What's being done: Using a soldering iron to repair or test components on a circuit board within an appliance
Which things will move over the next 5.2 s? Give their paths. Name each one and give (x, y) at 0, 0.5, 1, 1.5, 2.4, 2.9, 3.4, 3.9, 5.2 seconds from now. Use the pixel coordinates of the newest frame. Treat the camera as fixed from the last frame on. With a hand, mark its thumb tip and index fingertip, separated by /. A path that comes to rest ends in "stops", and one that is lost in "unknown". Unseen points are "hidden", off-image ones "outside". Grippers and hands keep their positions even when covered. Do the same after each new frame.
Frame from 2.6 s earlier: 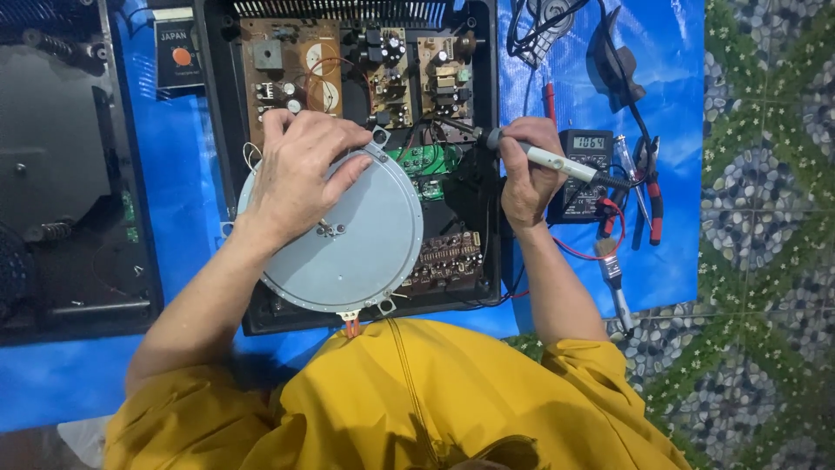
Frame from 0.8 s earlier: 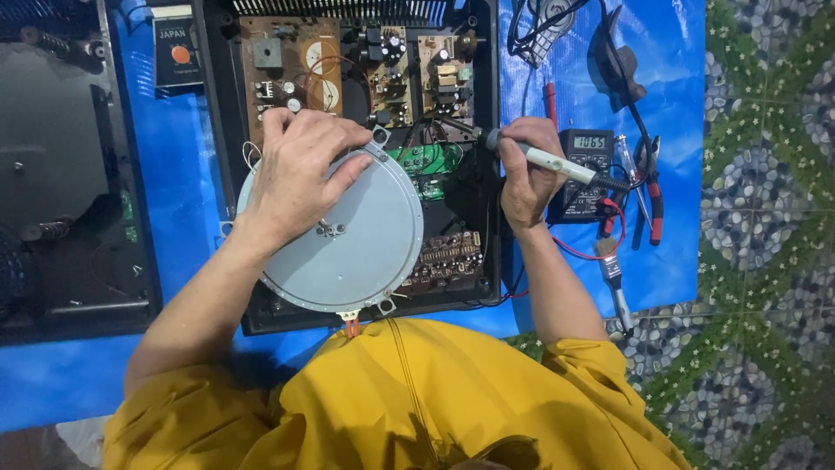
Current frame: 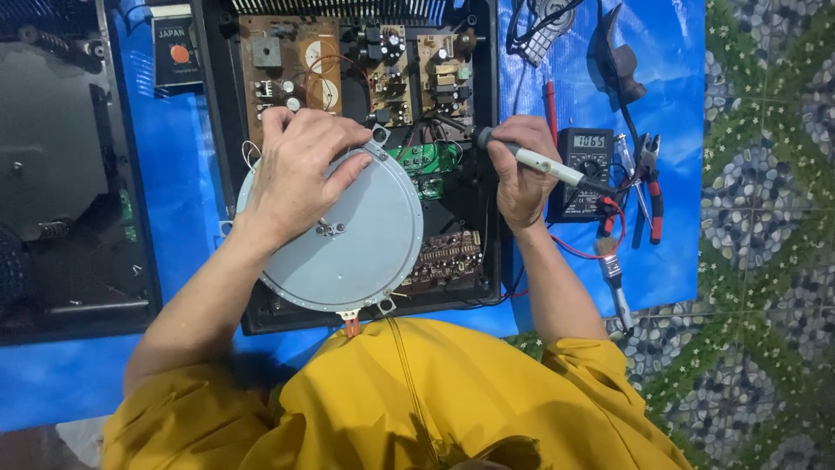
white and grey soldering iron: (524, 155) (536, 153) (533, 153) (545, 150) (562, 140) (555, 147) (544, 144) (549, 143) (529, 148)
right hand: (493, 136)/(493, 136) (508, 131)/(505, 133) (501, 131)/(499, 129) (519, 126)/(512, 128) (544, 118)/(533, 112) (535, 125)/(525, 124) (516, 122)/(512, 123) (524, 120)/(516, 127) (496, 127)/(496, 129)

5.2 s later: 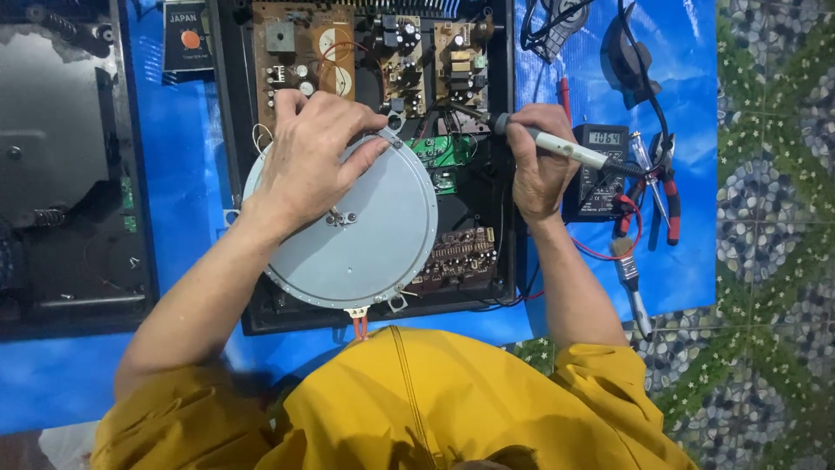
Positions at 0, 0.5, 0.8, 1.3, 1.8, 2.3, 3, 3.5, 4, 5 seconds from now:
white and grey soldering iron: (548, 141) (552, 142) (540, 142) (562, 140) (565, 137) (580, 134) (571, 134) (572, 133) (597, 131) (584, 120)
right hand: (514, 119)/(513, 122) (520, 121)/(517, 122) (505, 123)/(505, 122) (533, 115)/(526, 122) (540, 111)/(531, 124) (560, 112)/(549, 117) (546, 107)/(538, 121) (548, 108)/(539, 120) (582, 106)/(567, 112) (565, 96)/(555, 102)

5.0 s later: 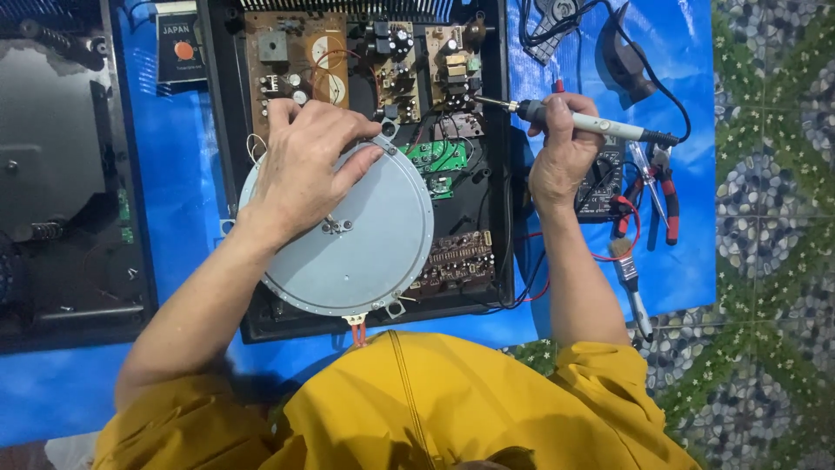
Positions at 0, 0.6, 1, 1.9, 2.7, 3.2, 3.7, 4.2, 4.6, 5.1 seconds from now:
white and grey soldering iron: (579, 121) (587, 126) (594, 126) (568, 89) (584, 108) (579, 108) (578, 107) (586, 111) (586, 105) (586, 80)
right hand: (559, 98)/(550, 103) (570, 101)/(558, 107) (580, 100)/(564, 106) (542, 68)/(536, 75) (562, 89)/(555, 98) (559, 81)/(545, 94) (557, 81)/(544, 94) (568, 84)/(555, 102) (567, 78)/(553, 92) (558, 64)/(552, 77)

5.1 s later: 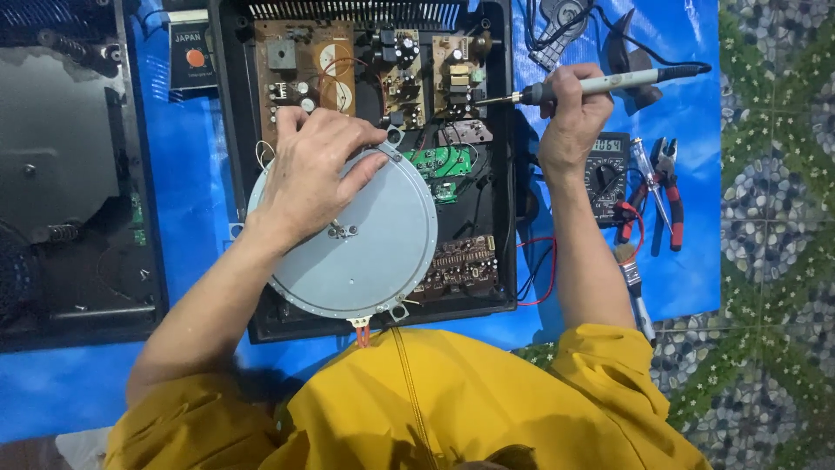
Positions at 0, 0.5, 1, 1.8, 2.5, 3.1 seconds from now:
white and grey soldering iron: (591, 86) (585, 90) (575, 90) (571, 124) (587, 123) (576, 130)
right hand: (563, 71)/(557, 84) (558, 70)/(553, 74) (544, 73)/(538, 74) (548, 101)/(537, 114) (565, 98)/(555, 111) (553, 103)/(545, 115)

